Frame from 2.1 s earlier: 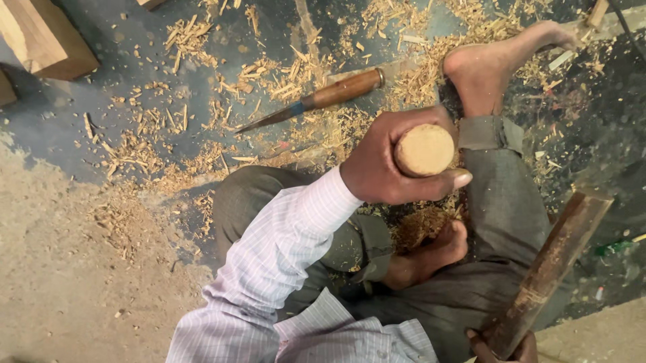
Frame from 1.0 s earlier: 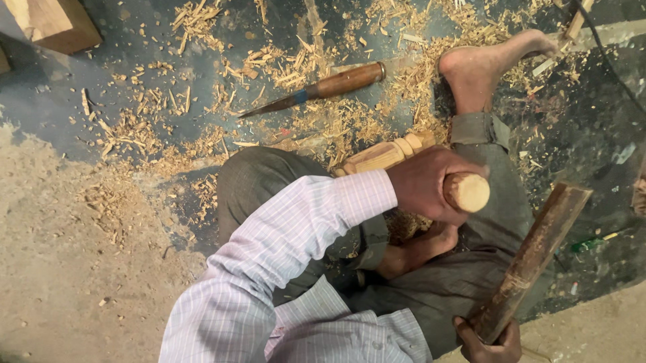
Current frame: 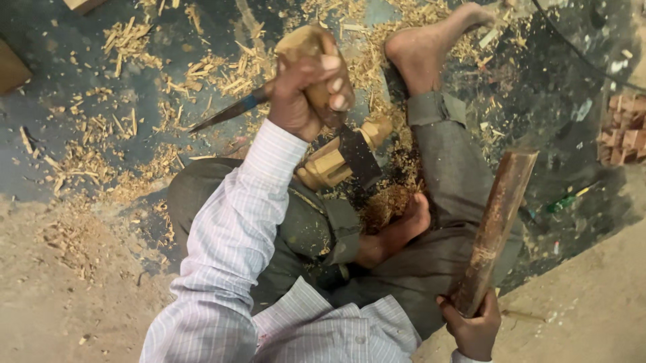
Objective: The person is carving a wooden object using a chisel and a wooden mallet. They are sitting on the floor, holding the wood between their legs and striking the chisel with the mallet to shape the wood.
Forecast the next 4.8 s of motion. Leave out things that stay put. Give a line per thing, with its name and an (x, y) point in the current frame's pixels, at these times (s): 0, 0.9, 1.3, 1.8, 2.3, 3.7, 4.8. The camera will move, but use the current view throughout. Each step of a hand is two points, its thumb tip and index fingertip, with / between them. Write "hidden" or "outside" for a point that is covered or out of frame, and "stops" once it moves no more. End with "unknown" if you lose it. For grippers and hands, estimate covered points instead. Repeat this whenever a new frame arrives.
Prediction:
wide flat chisel with wooden handle: (331, 106) (416, 159) (421, 156) (423, 155) (412, 173) (406, 167) (400, 179)
dark wooden bar mallet: (495, 232) (498, 234) (541, 237) (529, 202) (466, 182) (511, 165) (514, 161)
left hand: (330, 65)/(331, 54) (440, 190)/(437, 150) (427, 188)/(439, 146) (429, 188)/(444, 154) (422, 196)/(437, 165) (411, 196)/(434, 160) (400, 204)/(414, 163)
right hand: (441, 299)/(463, 292) (444, 301)/(466, 294) (454, 317)/(472, 307) (458, 300)/(479, 282) (502, 288)/(526, 246) (471, 278)/(497, 253) (466, 279)/(491, 245)

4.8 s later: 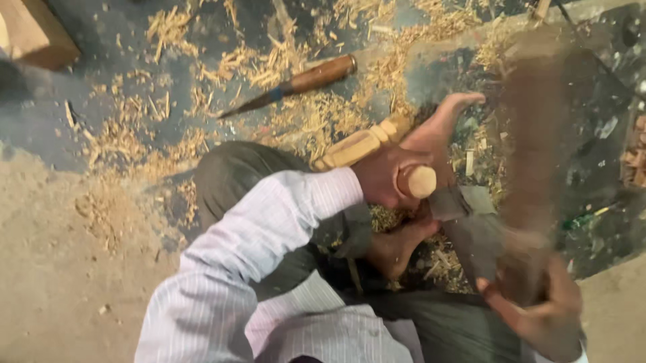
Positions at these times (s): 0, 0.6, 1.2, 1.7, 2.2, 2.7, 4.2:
wide flat chisel with wooden handle: (416, 182) (424, 179) (434, 157) (427, 167) (438, 168) (434, 160) (396, 178)
dark wooden bar mallet: (533, 171) (473, 191) (488, 184) (600, 302) (505, 180) (594, 259) (425, 188)
left hand: (414, 206)/(432, 166) (420, 205)/(448, 180) (434, 183)/(443, 159) (433, 193)/(454, 160) (429, 195)/(459, 163) (443, 188)/(457, 151) (411, 194)/(427, 151)
right hand: (476, 285)/(503, 253) (477, 279)/(507, 252) (479, 277)/(515, 262) (516, 281)/(542, 287) (491, 282)/(527, 264) (502, 277)/(538, 249) (467, 279)/(487, 249)

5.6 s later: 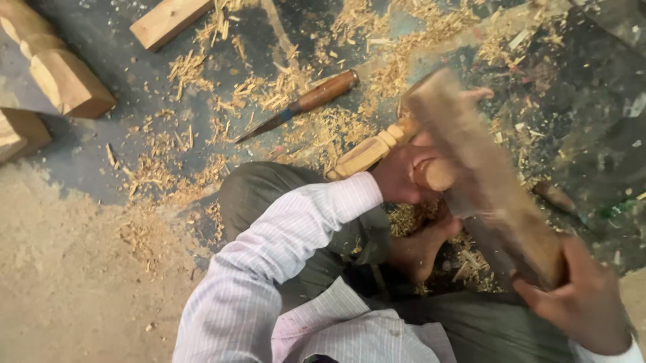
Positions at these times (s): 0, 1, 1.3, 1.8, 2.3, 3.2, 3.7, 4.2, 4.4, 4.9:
wide flat chisel with wooden handle: (432, 173) (431, 157) (426, 173) (429, 168) (425, 181) (437, 172) (354, 133) stops
narrow chisel with metal-ringed handle: (297, 108) (297, 108) (297, 108) (297, 108) (297, 108) (297, 108) (297, 108) (297, 106) (370, 68) (415, 120)
dark wooden bar mallet: (485, 182) (518, 172) (614, 284) (499, 186) (475, 191) (499, 196) (523, 173) (491, 178) (494, 185) (497, 184)
left hand: (434, 196)/(444, 159) (444, 188)/(452, 155) (447, 200)/(469, 155) (430, 196)/(457, 158) (428, 204)/(452, 167) (436, 198)/(463, 164) (391, 104)/(368, 73) (338, 79)/(330, 64) (375, 79)/(358, 58) (434, 137)/(430, 115)
right hand: (514, 280)/(548, 247) (513, 275)/(553, 258) (511, 290)/(544, 258) (512, 281)/(546, 249) (503, 277)/(534, 243) (518, 282)/(556, 252) (480, 262)/(498, 256) (463, 256)/(477, 239) (462, 263)/(478, 246) (460, 263)/(476, 254)

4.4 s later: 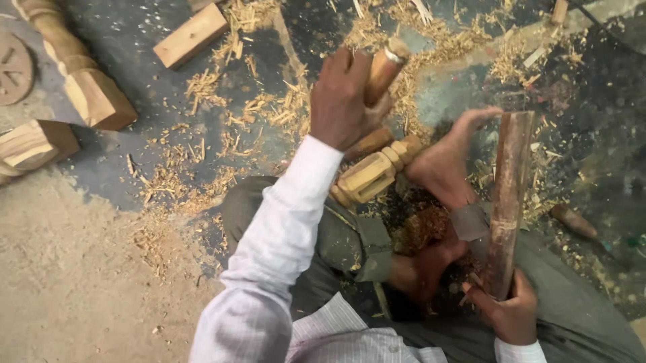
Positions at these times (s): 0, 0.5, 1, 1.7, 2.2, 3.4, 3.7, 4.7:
narrow chisel with metal-ringed handle: (371, 89) (406, 143) (448, 189) (461, 139) (458, 136) (452, 173) (454, 170) (441, 178)
dark wooden bar mallet: (508, 207) (510, 205) (505, 203) (534, 205) (529, 205) (519, 203) (517, 203) (604, 200)
left hand: (382, 98)/(365, 77) (434, 158)/(430, 137) (458, 204)/(471, 177) (487, 157)/(490, 120) (486, 154)/(477, 126) (468, 203)/(473, 163) (466, 198)/(476, 168) (446, 198)/(470, 169)
right hand: (471, 286)/(489, 269) (469, 287)/(486, 277) (466, 288)/(484, 274) (474, 291)/(493, 274) (474, 290)/(492, 271) (468, 289)/(486, 273) (468, 288)/(487, 274) (522, 279)/(576, 281)

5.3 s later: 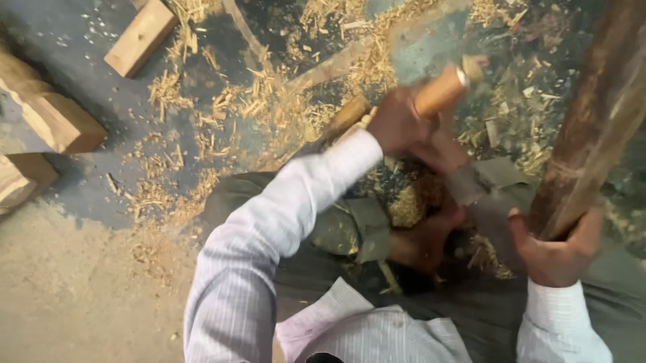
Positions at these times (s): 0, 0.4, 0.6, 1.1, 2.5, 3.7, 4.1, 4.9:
narrow chisel with metal-ringed handle: (417, 106) (431, 111) (434, 112) (427, 96) (426, 105) (429, 100) (352, 34) (325, 106)
dark wooden bar mallet: (593, 116) (575, 111) (567, 111) (523, 101) (564, 89) (529, 100) (561, 79) (514, 85)
left hand: (435, 137)/(445, 111) (443, 131)/(452, 99) (449, 130)/(458, 98) (444, 107)/(448, 78) (440, 122)/(446, 93) (443, 118)/(442, 89) (395, 41)/(361, 23) (266, 104)/(246, 94)
right hand: (512, 217)/(565, 211) (505, 220)/(548, 216) (503, 215)/(547, 214) (536, 202)/(586, 184) (522, 205)/(574, 196) (504, 209)/(548, 199) (514, 204)/(550, 189) (502, 143)/(549, 121)

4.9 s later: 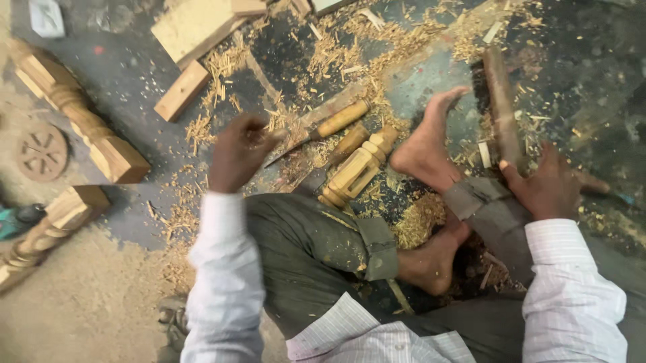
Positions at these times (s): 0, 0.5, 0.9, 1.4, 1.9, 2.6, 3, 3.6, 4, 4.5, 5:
dark wooden bar mallet: (503, 113) (544, 122) stops
turned wooden leg with mortise slots: (343, 187) (333, 182) (334, 197) (317, 193) (353, 192) (425, 282) (395, 302) (358, 286) (367, 288) (397, 298) (402, 314)
left hand: (280, 139)/(263, 132) (315, 222)/(307, 216) (307, 240)/(297, 227) (310, 213)/(304, 178) (337, 225)/(367, 205) outside outside (335, 307)/(339, 320) (347, 311)/(346, 317) (372, 326)/(367, 316) (371, 341)/(365, 325)
right hand: (502, 166)/(544, 144) (480, 221)/(510, 192) (475, 230)/(498, 200) (461, 228)/(478, 192) (610, 288)/outside outside outside outside outside outside outside

